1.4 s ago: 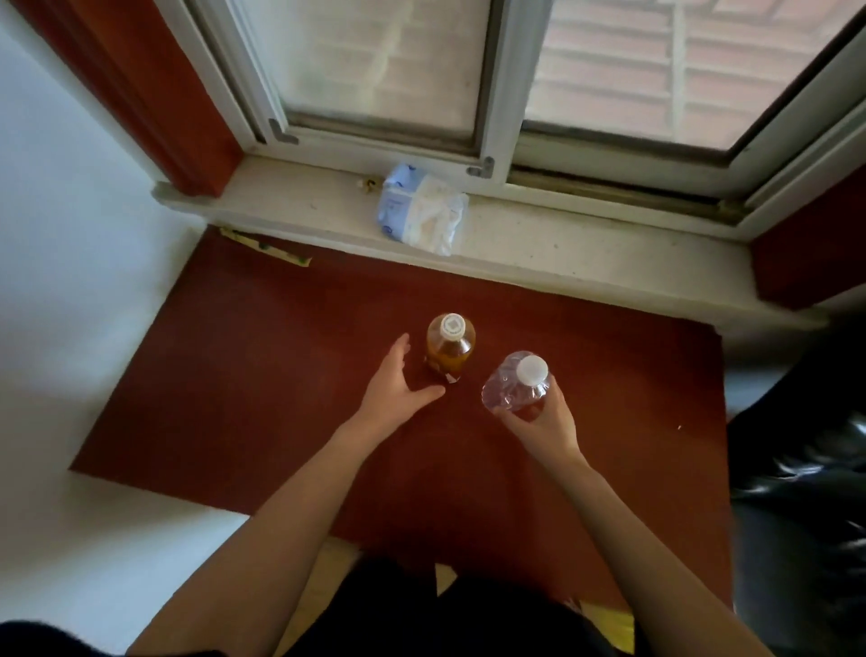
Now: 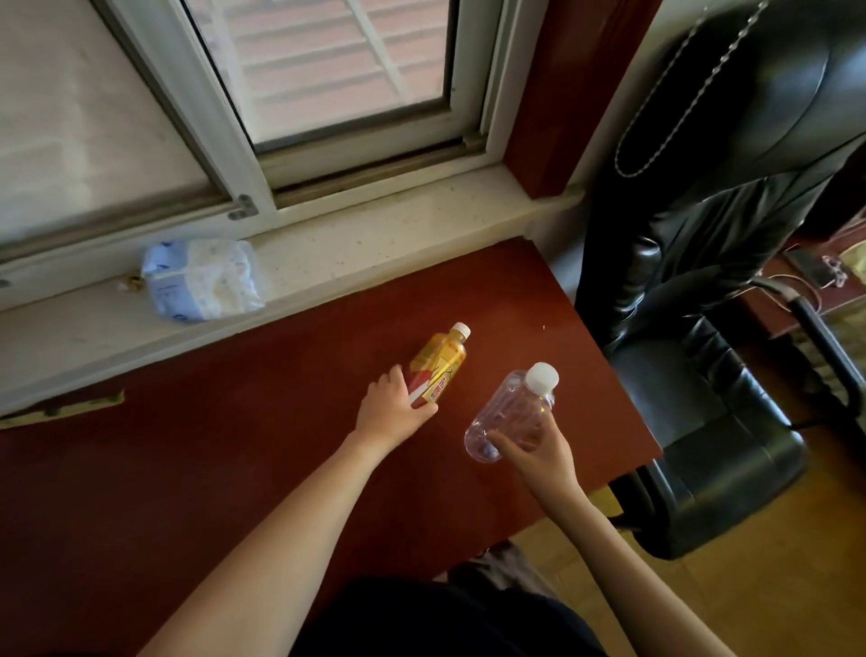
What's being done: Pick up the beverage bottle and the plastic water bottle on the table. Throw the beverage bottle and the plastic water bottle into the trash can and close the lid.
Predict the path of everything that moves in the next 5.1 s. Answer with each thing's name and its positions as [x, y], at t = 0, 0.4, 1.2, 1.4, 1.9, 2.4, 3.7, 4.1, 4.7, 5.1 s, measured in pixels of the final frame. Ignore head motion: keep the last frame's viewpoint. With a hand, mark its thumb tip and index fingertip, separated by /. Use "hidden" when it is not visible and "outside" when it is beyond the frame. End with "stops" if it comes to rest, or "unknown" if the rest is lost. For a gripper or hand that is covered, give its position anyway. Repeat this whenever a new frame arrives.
yellow-labeled beverage bottle: [434, 367] [426, 358] [582, 547] [721, 620] outside outside outside hidden hidden outside
clear plastic water bottle: [510, 415] [532, 414] outside outside outside outside hidden hidden hidden outside
left hand: [437, 406]/[400, 372] [437, 395]/[416, 368] [574, 600]/[562, 538] outside/[700, 611] outside outside outside unknown
right hand: [487, 437]/[513, 403] [506, 436]/[531, 407] outside outside outside outside unknown

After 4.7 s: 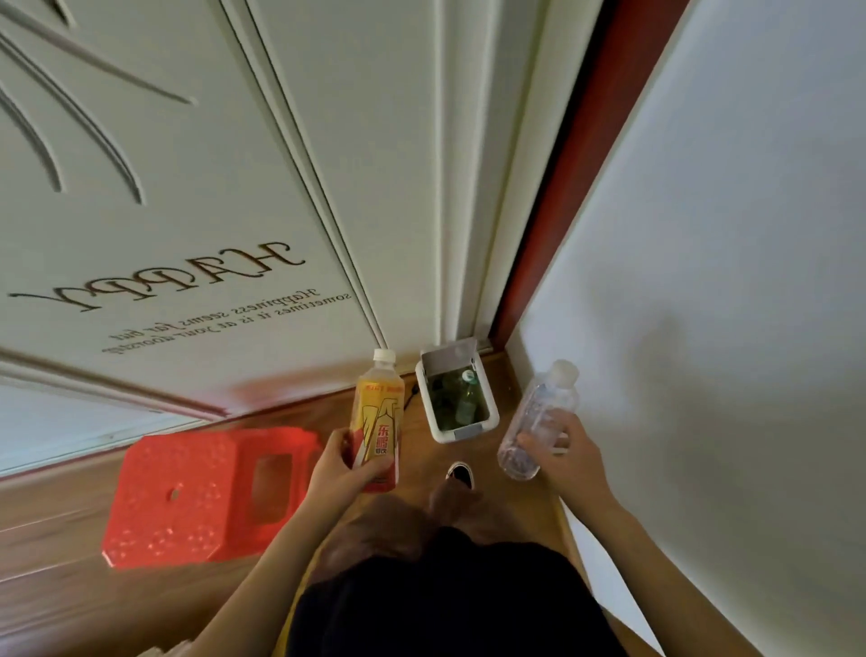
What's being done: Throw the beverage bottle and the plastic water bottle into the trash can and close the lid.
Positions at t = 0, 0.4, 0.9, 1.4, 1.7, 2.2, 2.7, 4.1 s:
yellow-labeled beverage bottle: [377, 423] [422, 390] [455, 392] [462, 393] [460, 396] [448, 396] [444, 407] [444, 407]
clear plastic water bottle: [539, 421] [512, 377] [505, 390] [504, 386] [507, 388] [507, 389] [479, 395] [450, 389]
left hand: [392, 461]/[368, 439] [432, 412]/[413, 401] [460, 412]/[447, 397] [468, 412]/[451, 399] [468, 418]/[448, 408] [464, 409]/[442, 408] [432, 393]/[421, 380] [427, 394]/[417, 381]
right hand: [524, 429]/[542, 414] [496, 384]/[510, 378] [493, 401]/[501, 393] [492, 395]/[499, 388] [495, 396]/[503, 390] [494, 398]/[501, 393] [475, 403]/[477, 392] [450, 396]/[458, 391]

